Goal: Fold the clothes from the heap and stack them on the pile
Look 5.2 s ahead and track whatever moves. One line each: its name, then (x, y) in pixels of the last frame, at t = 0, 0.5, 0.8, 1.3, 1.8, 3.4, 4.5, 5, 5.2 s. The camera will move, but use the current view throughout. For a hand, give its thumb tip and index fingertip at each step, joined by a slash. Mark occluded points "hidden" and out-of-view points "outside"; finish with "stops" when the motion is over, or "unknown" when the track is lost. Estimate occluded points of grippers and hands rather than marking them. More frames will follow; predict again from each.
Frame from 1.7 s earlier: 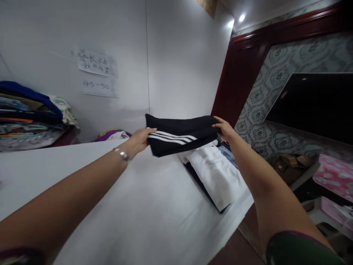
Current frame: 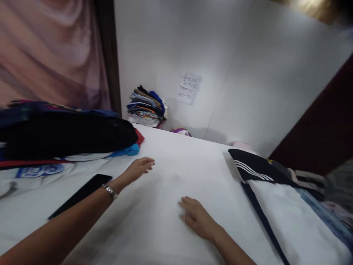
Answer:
blue patterned denim shirt: (25, 112) (25, 112) (25, 112) (25, 112) (25, 112) (2, 106) (178, 184) (174, 193) (166, 197)
black long-sleeved garment: (74, 134) (57, 133) (63, 132) (59, 116) (79, 135) (101, 138) stops
left hand: (155, 163)/(154, 163) (100, 138)/(95, 133) (96, 134)/(95, 138) (114, 66)/(124, 78) (173, 124)/(171, 130) (94, 81)/(99, 88) (188, 186)/(188, 180) (184, 170)/(183, 168) (188, 173)/(186, 165)
right hand: (183, 219)/(178, 202) (179, 219)/(177, 207) (181, 214)/(178, 207) (182, 215)/(176, 205) (182, 216)/(176, 207) (184, 214)/(178, 204) (221, 196)/(221, 197) unknown

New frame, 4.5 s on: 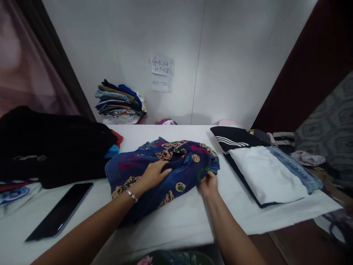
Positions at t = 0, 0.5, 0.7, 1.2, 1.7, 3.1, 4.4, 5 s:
blue patterned denim shirt: (163, 171) (159, 178) (154, 184) (158, 184) (164, 184) (157, 187) (146, 181) (150, 190)
left hand: (172, 170)/(172, 165) (163, 157)/(164, 156) (167, 159)/(166, 152) (165, 166)/(162, 166) (172, 164)/(171, 158) (171, 163)/(167, 162) (173, 188)/(174, 193) (181, 146)/(181, 146)

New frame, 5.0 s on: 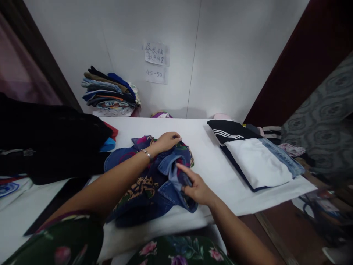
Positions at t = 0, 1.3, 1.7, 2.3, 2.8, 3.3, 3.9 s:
blue patterned denim shirt: (154, 180) (143, 177) (162, 155) (180, 121) (176, 159) (173, 161) (172, 161)
left hand: (181, 138)/(181, 138) (131, 136)/(131, 140) (118, 108)/(127, 107) unknown
right hand: (183, 190)/(175, 165) (176, 194)/(174, 174) (203, 145)/(201, 140) (290, 91)/(289, 85) (209, 113)/(209, 108) (188, 171)/(185, 155) (182, 164)/(182, 160)

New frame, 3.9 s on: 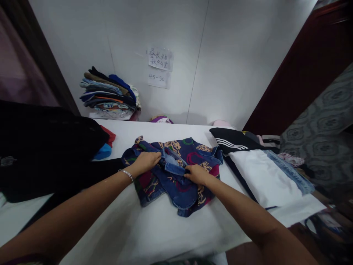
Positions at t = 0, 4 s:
blue patterned denim shirt: (174, 173) (155, 193)
left hand: (159, 159)/(157, 162) (132, 181)/(128, 178)
right hand: (185, 177)/(185, 171) (202, 172)/(201, 168)

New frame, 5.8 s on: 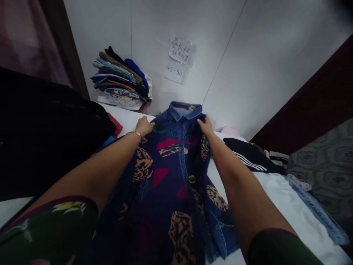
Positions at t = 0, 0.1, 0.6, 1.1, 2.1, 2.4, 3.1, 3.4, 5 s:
blue patterned denim shirt: (165, 184) (166, 188) (163, 196) (164, 192) (161, 204) (155, 199) (159, 200) (158, 198) (168, 190)
left hand: (154, 122)/(148, 118) (156, 127)/(152, 121) (135, 201)/(140, 188) (117, 240)/(110, 213) (92, 212)/(92, 196) (82, 189)/(73, 173) (34, 107)/(52, 115) (51, 137)/(65, 133) (157, 180)/(157, 166)
right hand: (199, 120)/(205, 114) (192, 128)/(195, 120) (200, 204)/(203, 182) (228, 242)/(227, 212) (221, 222)/(215, 199) (191, 191)/(192, 174) (187, 194)/(186, 183) (187, 194)/(186, 183) (227, 143)/(222, 143)

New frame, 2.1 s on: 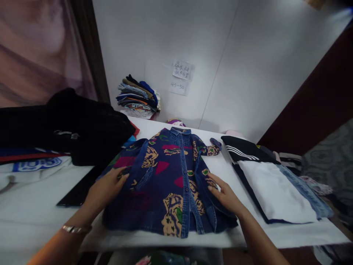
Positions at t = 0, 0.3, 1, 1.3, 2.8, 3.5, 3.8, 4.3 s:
blue patterned denim shirt: (168, 180) (164, 183) (167, 181) (167, 182) (174, 177) (176, 175) (175, 180) (174, 182)
left hand: (126, 174)/(124, 169) (120, 162)/(114, 154) (105, 113)/(110, 117) (106, 131)/(111, 129) (165, 164)/(165, 156) (165, 165)/(165, 156) (166, 164)/(166, 156) (176, 146)/(175, 142)
right hand: (210, 187)/(207, 174) (191, 172)/(191, 161) (188, 176)/(188, 169) (188, 176)/(187, 169) (222, 138)/(219, 139) (207, 125)/(205, 122) (196, 145)/(195, 141) (206, 181)/(205, 171)

